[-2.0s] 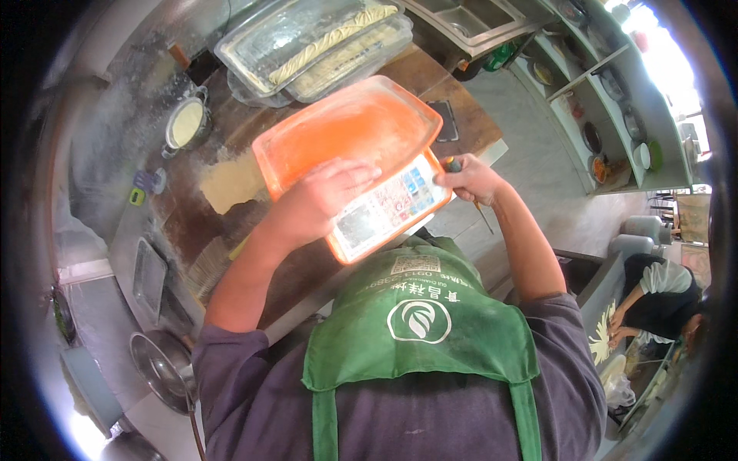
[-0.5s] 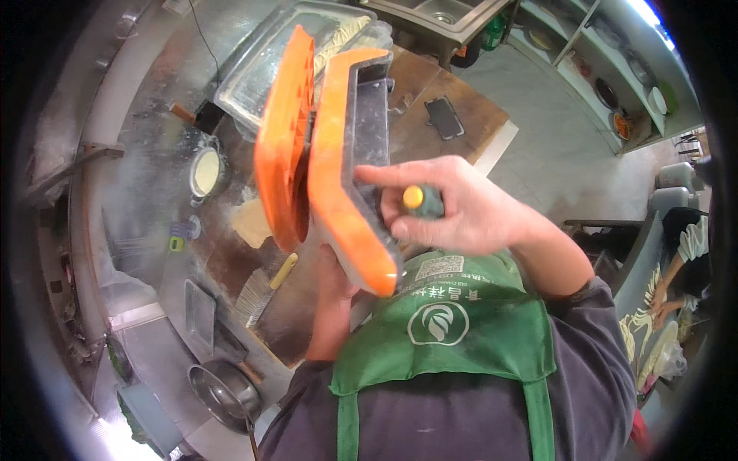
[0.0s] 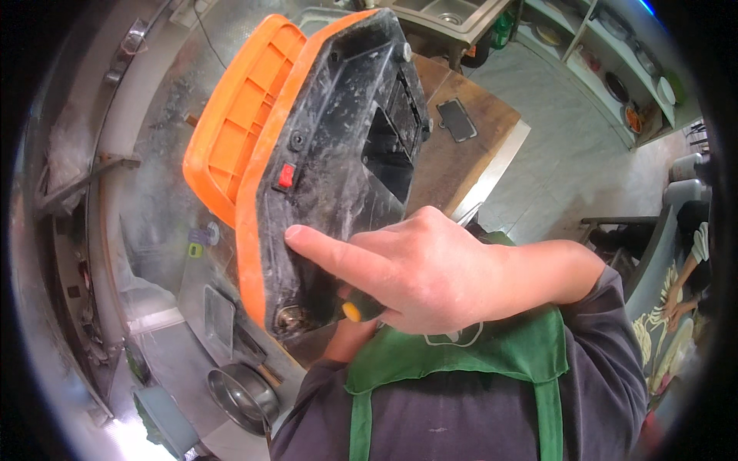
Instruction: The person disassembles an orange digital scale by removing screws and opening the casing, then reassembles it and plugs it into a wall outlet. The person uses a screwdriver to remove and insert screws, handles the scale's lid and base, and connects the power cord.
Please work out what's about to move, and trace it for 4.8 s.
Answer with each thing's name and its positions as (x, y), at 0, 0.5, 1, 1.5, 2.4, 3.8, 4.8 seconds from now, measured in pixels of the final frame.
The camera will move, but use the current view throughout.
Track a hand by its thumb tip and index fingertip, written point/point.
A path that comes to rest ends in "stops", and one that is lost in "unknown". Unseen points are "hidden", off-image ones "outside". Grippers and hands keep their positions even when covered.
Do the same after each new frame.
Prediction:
orange and black digital scale: (317, 167) (322, 181) (364, 175) (407, 197) (406, 195) (400, 189) (403, 196)
screwdriver with dark green and yellow handle: (359, 305) (501, 86) (482, 111) (484, 152) (426, 80) (421, 100) (487, 47)
left hand: (353, 255)/(394, 259) (370, 257)/(402, 261) (373, 247)/(410, 254) (380, 246)/(406, 242) (331, 184)/(330, 177) (330, 185)/(331, 178) (323, 189)/(321, 181)
right hand: (371, 299)/(306, 228) (433, 103)/(452, 60) (452, 120)/(462, 128) (460, 154)/(467, 160) (439, 64)/(436, 51) (420, 91)/(424, 73) (480, 24)/(475, 19)

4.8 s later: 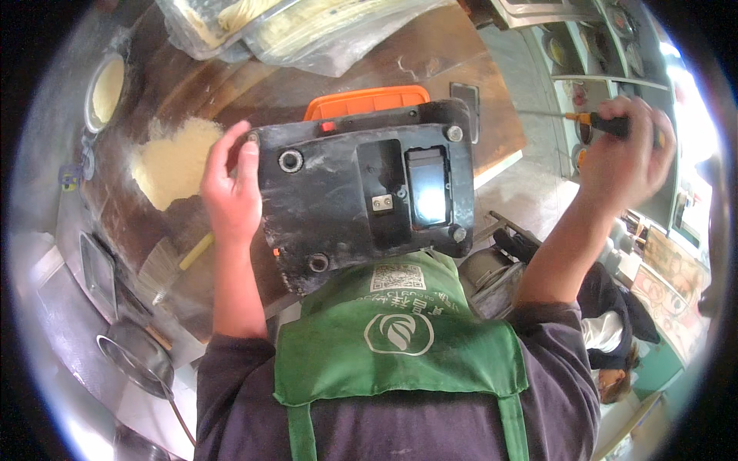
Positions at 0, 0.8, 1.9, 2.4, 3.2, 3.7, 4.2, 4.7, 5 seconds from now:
screwdriver with dark green and yellow handle: (600, 122) hidden (462, 171) (467, 172) (460, 220) (456, 220) (478, 206) (477, 208) (487, 206)
black rectangular battery cover: (466, 106) (459, 104) (422, 182) (424, 182) (422, 184) (420, 184) (428, 182) (421, 178) (426, 188)
left hand: (247, 145)/(246, 127) (270, 171)/(268, 156) (394, 200)/(385, 166) (401, 198)/(395, 180) (383, 197)/(393, 193) (386, 193)/(394, 189) (398, 196)/(402, 189) (389, 189)/(390, 179) (397, 193)/(391, 177)
right hand: (618, 102)/(620, 94) (440, 118)/(481, 115) (442, 180)/(452, 173) (445, 177)/(459, 162) (444, 225)/(444, 208) (441, 221)/(445, 205) (457, 200)/(467, 175) (459, 200)/(468, 176) (470, 199)/(477, 177)

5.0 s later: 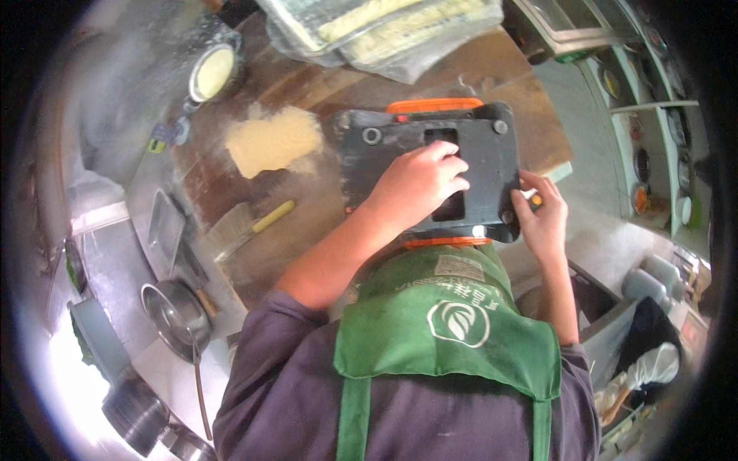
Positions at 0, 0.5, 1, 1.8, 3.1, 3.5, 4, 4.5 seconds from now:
screwdriver with dark green and yellow handle: (534, 202) (565, 211) (608, 235) (607, 241) (607, 247) stops
left hand: (455, 176)/(450, 163) (306, 84)/(300, 86) (416, 112)/(416, 112) (487, 172)/(493, 165) (494, 167)/(495, 158) (497, 166)/(495, 157) (493, 163)/(493, 152) (488, 165)/(488, 160)
right hand: (519, 194)/(525, 175) (551, 199)/(554, 186) (622, 210)/(625, 201) (622, 226)/(629, 221) (636, 235)/(641, 226) stops

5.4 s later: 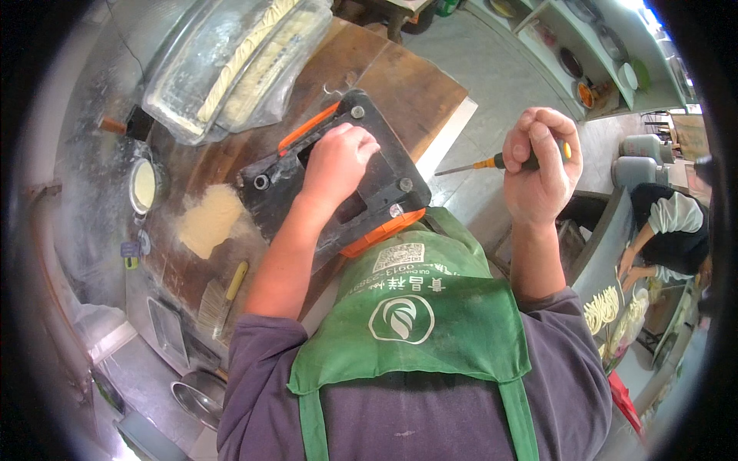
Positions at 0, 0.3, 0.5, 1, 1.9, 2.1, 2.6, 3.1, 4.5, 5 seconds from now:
screwdriver with dark green and yellow handle: (507, 160) (506, 160) (507, 161) (495, 152) (412, 137) (411, 136) (400, 142) (389, 127) (385, 130) (397, 128)
left hand: (374, 147)/(367, 148) (376, 148)/(369, 148) (381, 151)/(372, 149) (384, 156)/(379, 150) (384, 156)/(380, 148) (384, 156)/(380, 149) (388, 156)/(383, 148) (394, 153)/(389, 148) (396, 144)/(394, 142) (395, 146)/(394, 142)
right hand: (537, 126)/(536, 113) (533, 125)/(532, 112) (534, 126)/(534, 113) (545, 132)/(514, 105) (449, 117)/(405, 103) (446, 118)/(404, 105) (438, 130)/(398, 123) (418, 95)/(391, 106) (403, 118)/(388, 108) (417, 128)/(388, 114)

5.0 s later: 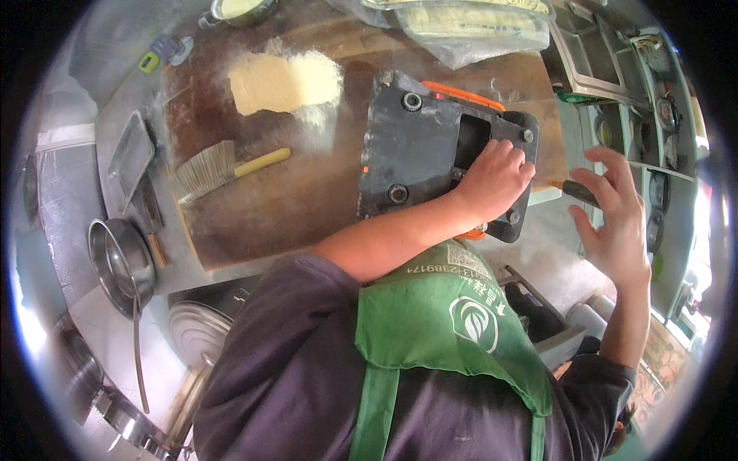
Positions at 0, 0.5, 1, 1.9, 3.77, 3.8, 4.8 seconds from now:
screwdriver with dark green and yellow handle: (573, 190) (573, 191) (569, 192) (556, 196) (575, 207) (576, 207) (555, 197)
small metal screw: hidden hidden hidden (530, 174) (545, 187) (545, 187) hidden
left hand: (519, 180)/(520, 176) (517, 179)/(520, 175) (517, 180)/(521, 176) (330, 48)/(328, 43) (480, 160)/(475, 154) (478, 159)/(473, 154) (469, 163)/(468, 153)
right hand: (581, 203)/(583, 180) (581, 205)/(588, 174) (578, 202)/(582, 180) (564, 230)/(568, 218) (574, 213)/(584, 207) (576, 214)/(586, 208) (557, 210)/(568, 205)

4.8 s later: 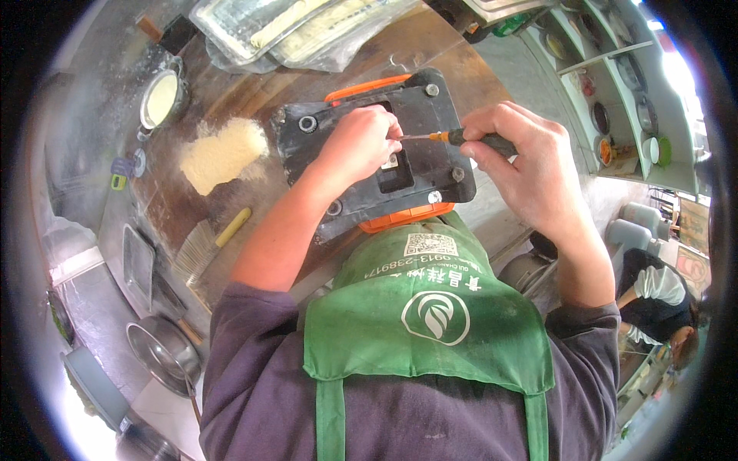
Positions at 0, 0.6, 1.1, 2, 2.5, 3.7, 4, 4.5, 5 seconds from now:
screwdriver with dark green and yellow handle: (459, 137) (455, 140) (444, 137) (459, 133) (451, 137) (419, 130) (428, 121) (432, 124) (434, 127)
right hand: (469, 149)/(479, 137) (462, 147)/(469, 136) (452, 150)/(457, 138) (471, 144)/(480, 133) (463, 149)/(469, 138) (428, 129)/(426, 106) (448, 122)/(424, 93) (448, 118)/(423, 91) (450, 125)/(442, 101)

